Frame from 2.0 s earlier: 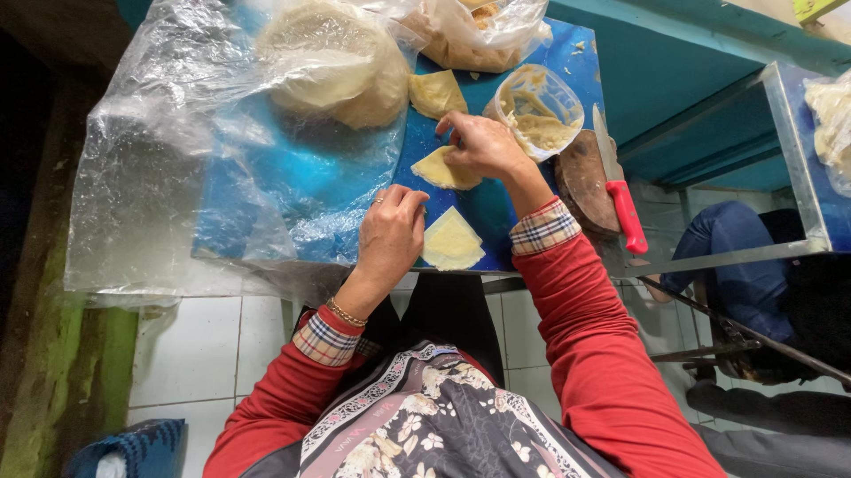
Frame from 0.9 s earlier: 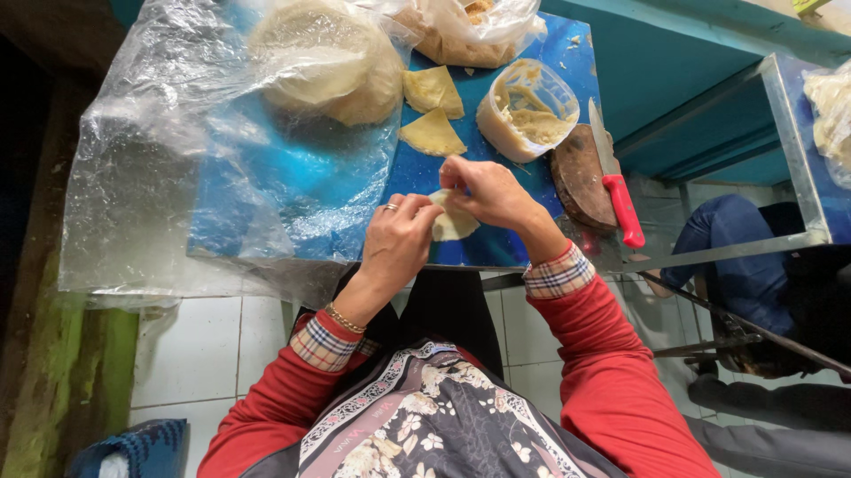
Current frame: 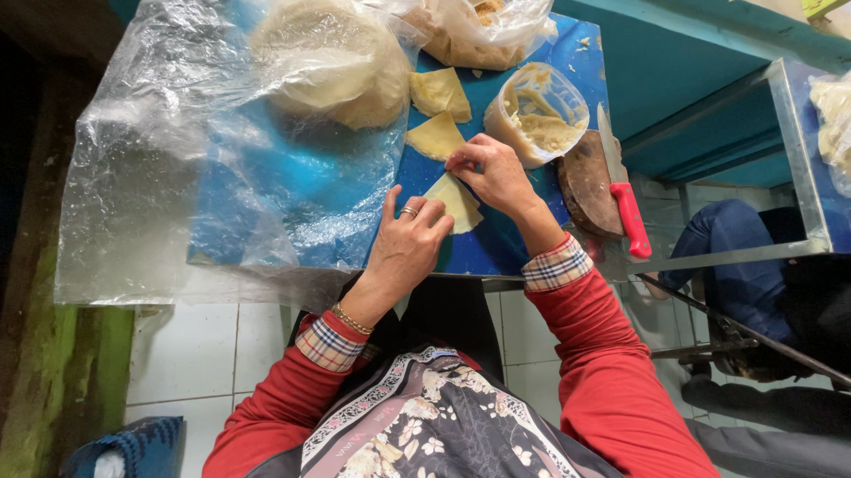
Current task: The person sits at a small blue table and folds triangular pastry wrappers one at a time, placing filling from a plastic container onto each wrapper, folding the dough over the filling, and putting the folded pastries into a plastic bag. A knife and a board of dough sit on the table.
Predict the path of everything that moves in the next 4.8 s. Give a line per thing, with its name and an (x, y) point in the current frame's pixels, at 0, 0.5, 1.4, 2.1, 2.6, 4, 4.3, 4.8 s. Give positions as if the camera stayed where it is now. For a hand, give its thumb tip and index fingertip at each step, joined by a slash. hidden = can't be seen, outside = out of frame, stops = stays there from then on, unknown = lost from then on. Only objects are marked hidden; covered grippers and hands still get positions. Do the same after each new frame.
triangular pastry wrapper: hidden hidden (446, 134) (477, 141) (458, 217) (457, 235) stops
left hand: (438, 231)/(444, 225) (431, 211)/(441, 200) (427, 177)/(431, 150) (440, 173)/(448, 158) (441, 205)/(452, 195) (433, 238)/(432, 234) (435, 234)/(434, 229) (432, 233)/(435, 227)
right hand: (453, 169)/(452, 162) (437, 139)/(443, 134) (442, 130)/(443, 125) (499, 134)/(498, 126) (482, 215)/(484, 196) (522, 177)/(529, 154) (528, 163)/(529, 153) (496, 204)/(471, 191)

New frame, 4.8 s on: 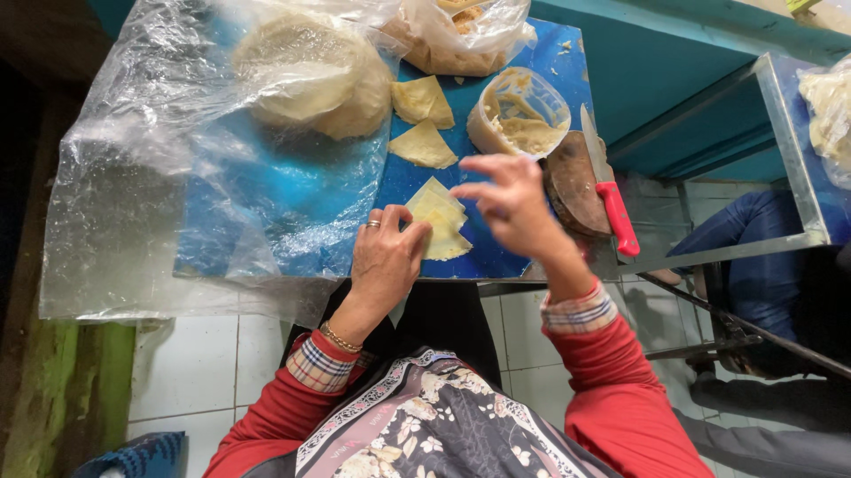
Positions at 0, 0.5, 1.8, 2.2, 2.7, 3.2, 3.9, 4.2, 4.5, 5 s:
small plastic spoon: hidden hidden hidden (472, 22) (495, 81) (464, 229) (522, 61) hidden hidden hidden
left hand: (421, 240)/(425, 233) (422, 242)/(424, 238) (419, 253)/(428, 240) (422, 252)/(428, 239) (409, 232)/(416, 221) (423, 253)/(441, 230) (407, 251)/(404, 237) (412, 254)/(403, 246) (410, 251)/(399, 242) (411, 244)/(400, 242)
right hand: (485, 208)/(459, 196) (473, 190)/(430, 173) (476, 3)/(481, 2) (495, 7)/(491, 8) (538, 85)/(529, 89) (492, 223)/(489, 220) (563, 67)/(552, 74) (481, 17)/outside (481, 208)/(482, 210) (454, 251)/(462, 240)

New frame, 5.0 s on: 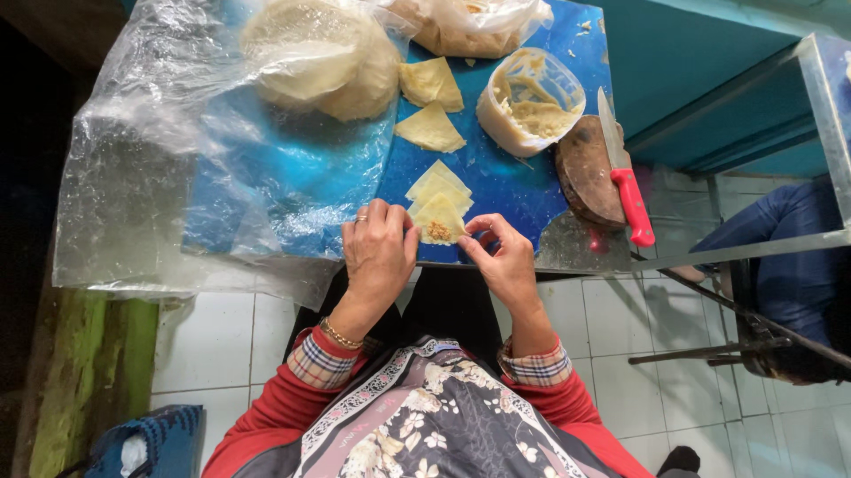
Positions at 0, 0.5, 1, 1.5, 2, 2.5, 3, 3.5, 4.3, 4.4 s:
triangular pastry wrapper: (439, 227) (434, 226) (436, 230) (437, 221) (436, 221) (442, 239) (442, 242) (450, 242) stops
triangular pastry wrapper: (439, 199) (439, 199) (439, 199) (439, 199) (442, 199) (432, 200) (422, 213) stops
left hand: (418, 230)/(406, 227) (417, 225)/(409, 222) (435, 245)/(432, 233) (434, 231)/(432, 230) (422, 203)/(429, 198) (421, 211)/(425, 201) (444, 259)/(437, 252) (446, 251)/(438, 255) (438, 251)/(448, 241) (437, 251)/(445, 243)
right hand: (462, 238)/(470, 227) (450, 240)/(452, 227) (440, 252)/(444, 227) (444, 229)/(450, 224) (439, 234)/(438, 225) (444, 252)/(449, 247) (446, 254)/(453, 249) (453, 265)/(455, 252) (460, 245)/(461, 236) (461, 246)/(459, 234)

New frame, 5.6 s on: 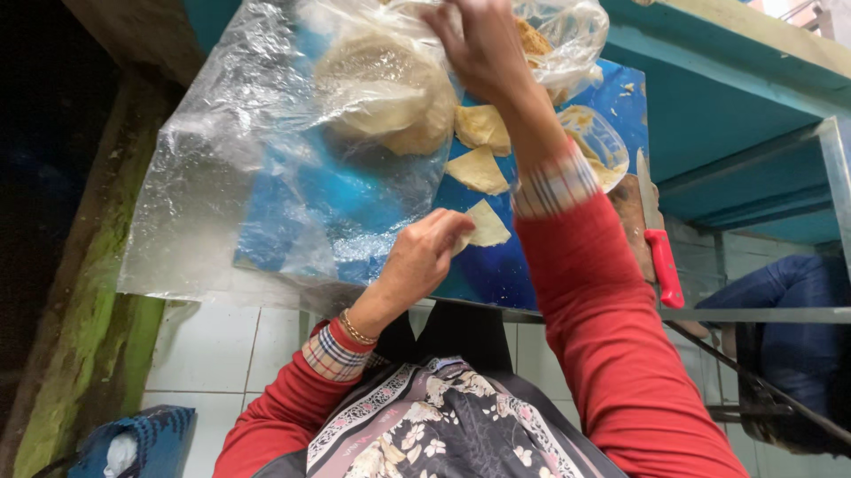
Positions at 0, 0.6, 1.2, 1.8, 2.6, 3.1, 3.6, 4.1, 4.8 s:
triangular pastry wrapper: (460, 239) (475, 251) (482, 241) stops
small plastic spoon: hidden hidden hidden hidden hidden (539, 53) (536, 164) (498, 231) (563, 69)
left hand: (453, 237)/(468, 227) (475, 222)/(479, 208) (454, 247)/(464, 241) (458, 249)/(467, 242) (465, 260)/(468, 250) (460, 261)/(470, 246) (451, 237)/(463, 224) (455, 251)/(477, 235) (455, 251)/(444, 242)
right hand: (431, 17)/(447, 17) (485, 247)/(489, 241) (543, 210)/(560, 189) (509, 234)/(481, 205) (539, 62)/(543, 53) (570, 42)/(562, 40) (572, 165)/(563, 161) (529, 239)/(522, 230) (600, 80)/(592, 77)

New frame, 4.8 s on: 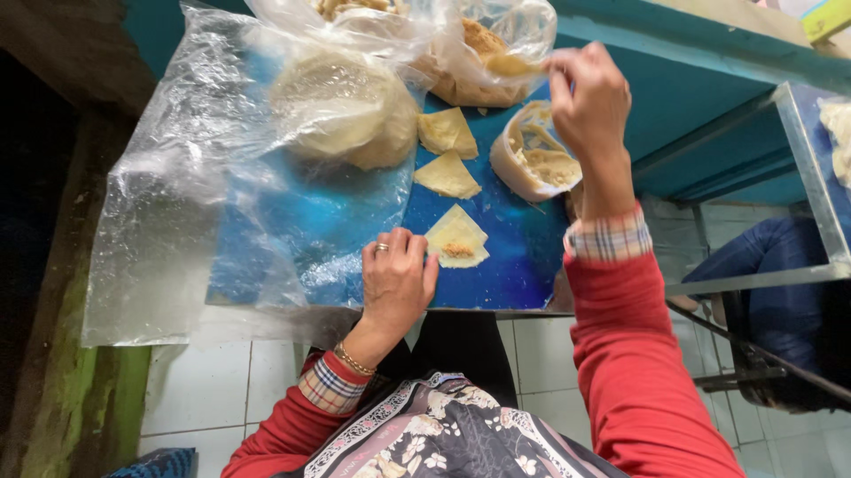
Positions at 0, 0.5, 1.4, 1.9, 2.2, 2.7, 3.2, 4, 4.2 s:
triangular pastry wrapper: (456, 246) (456, 246) (456, 244) (455, 239) (453, 249) (458, 271) (459, 266) stops
left hand: (435, 258)/(423, 250) (436, 256)/(428, 252) (447, 256)/(444, 249) (445, 248)/(443, 247) (431, 237)/(439, 231) (431, 237)/(439, 223) (453, 276)/(451, 276) (452, 266)/(446, 268) (453, 266)/(445, 268)
right hand: (557, 73)/(549, 71) (507, 134)/(506, 131) (465, 256)/(478, 236) (458, 256)/(456, 243) (460, 257)/(465, 255) (463, 281)/(466, 277) (463, 276)/(468, 270) (464, 273)/(471, 267) (462, 278)/(467, 273)

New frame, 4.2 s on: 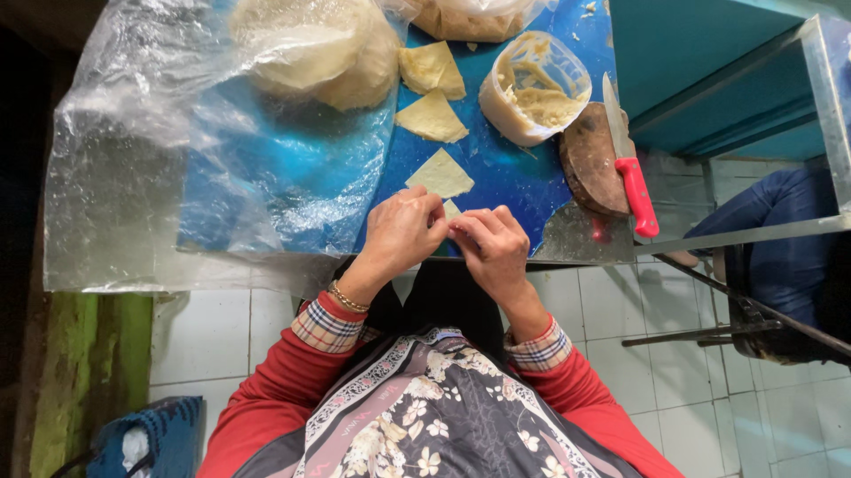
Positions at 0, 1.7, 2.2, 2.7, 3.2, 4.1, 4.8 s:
left hand: (442, 218)/(435, 221) (433, 201)/(436, 213) (459, 234)/(454, 213) (446, 219)/(443, 206) (446, 214)/(440, 184) (453, 226)/(448, 208) (447, 217)/(443, 203)
right hand: (451, 231)/(455, 225) (458, 104)/(452, 92) (522, 101)/(541, 85) (557, 134)/(540, 130) (476, 180)/(442, 152) outside outside

